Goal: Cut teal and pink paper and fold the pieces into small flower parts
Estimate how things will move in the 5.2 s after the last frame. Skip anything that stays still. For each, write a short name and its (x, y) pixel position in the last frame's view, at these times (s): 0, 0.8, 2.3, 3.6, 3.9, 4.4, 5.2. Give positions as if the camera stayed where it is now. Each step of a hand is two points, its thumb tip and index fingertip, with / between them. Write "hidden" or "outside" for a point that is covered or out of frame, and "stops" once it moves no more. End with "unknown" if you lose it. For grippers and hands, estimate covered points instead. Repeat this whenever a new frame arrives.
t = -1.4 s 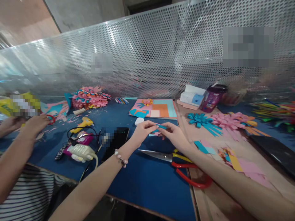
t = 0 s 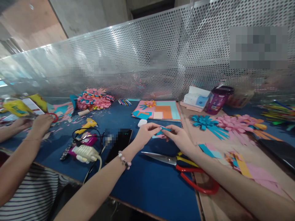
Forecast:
right hand: (164, 130)/(162, 129) (164, 130)/(163, 130) (162, 131)/(163, 136) (166, 129)/(165, 134) (167, 128)/(166, 133) (167, 128)/(165, 131) (169, 127)/(168, 131)

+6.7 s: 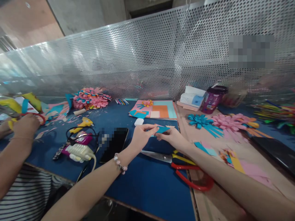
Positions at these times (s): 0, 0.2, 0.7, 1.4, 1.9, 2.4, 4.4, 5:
small teal paper piece: (162, 130) (162, 129) (161, 129) (161, 128) (157, 123) (156, 124) (147, 126) (152, 129)
large scissors with red and yellow handles: (177, 163) (177, 163) (177, 163) (177, 163) (177, 163) (177, 163) (184, 162) (185, 144)
left hand: (157, 128)/(158, 127) (157, 128)/(158, 127) (158, 128)/(158, 126) (157, 127)/(158, 126) (154, 125)/(154, 124) (155, 126)/(153, 125) (148, 120)/(147, 121) (152, 123)/(151, 123)
right hand: (157, 135)/(156, 137) (156, 135)/(157, 138) (156, 135)/(156, 138) (155, 135)/(155, 138) (157, 131)/(157, 135) (160, 129)/(161, 133) (188, 165)/(187, 166) (194, 153)/(185, 149)

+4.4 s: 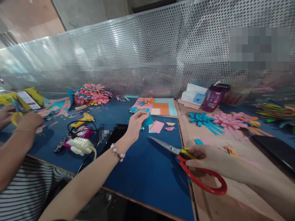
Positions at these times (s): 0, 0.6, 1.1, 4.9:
small teal paper piece: (148, 121) (153, 124) (158, 127) (164, 131)
large scissors with red and yellow handles: (183, 157) (186, 139) (189, 142) (192, 148)
left hand: (149, 115)/(148, 117) (152, 118)/(152, 118) (155, 121)/(155, 121) (160, 124)/(161, 124)
right hand: (188, 159)/(187, 161) (194, 147)/(185, 145) (193, 148)/(184, 146) (188, 150)/(195, 158)

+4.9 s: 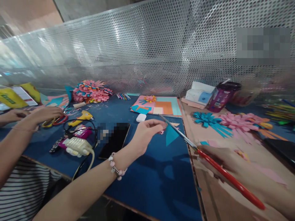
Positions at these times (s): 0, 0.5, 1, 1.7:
small teal paper piece: (171, 134) (171, 134) (166, 129) (162, 124)
large scissors with red and yellow handles: (202, 153) (200, 148) (199, 144) (200, 141)
left hand: (166, 125)/(166, 126) (166, 125)/(166, 125) (162, 121)/(161, 123) (163, 124)/(159, 120)

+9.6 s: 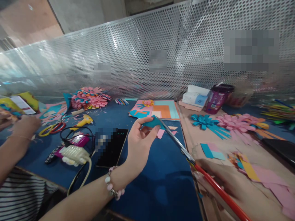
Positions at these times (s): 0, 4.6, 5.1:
small teal paper piece: (153, 122) (149, 120) (142, 113)
large scissors with red and yellow handles: (198, 167) hidden (179, 175)
left hand: (159, 127)/(152, 119) (151, 123)/(148, 118) (137, 113)/(137, 110)

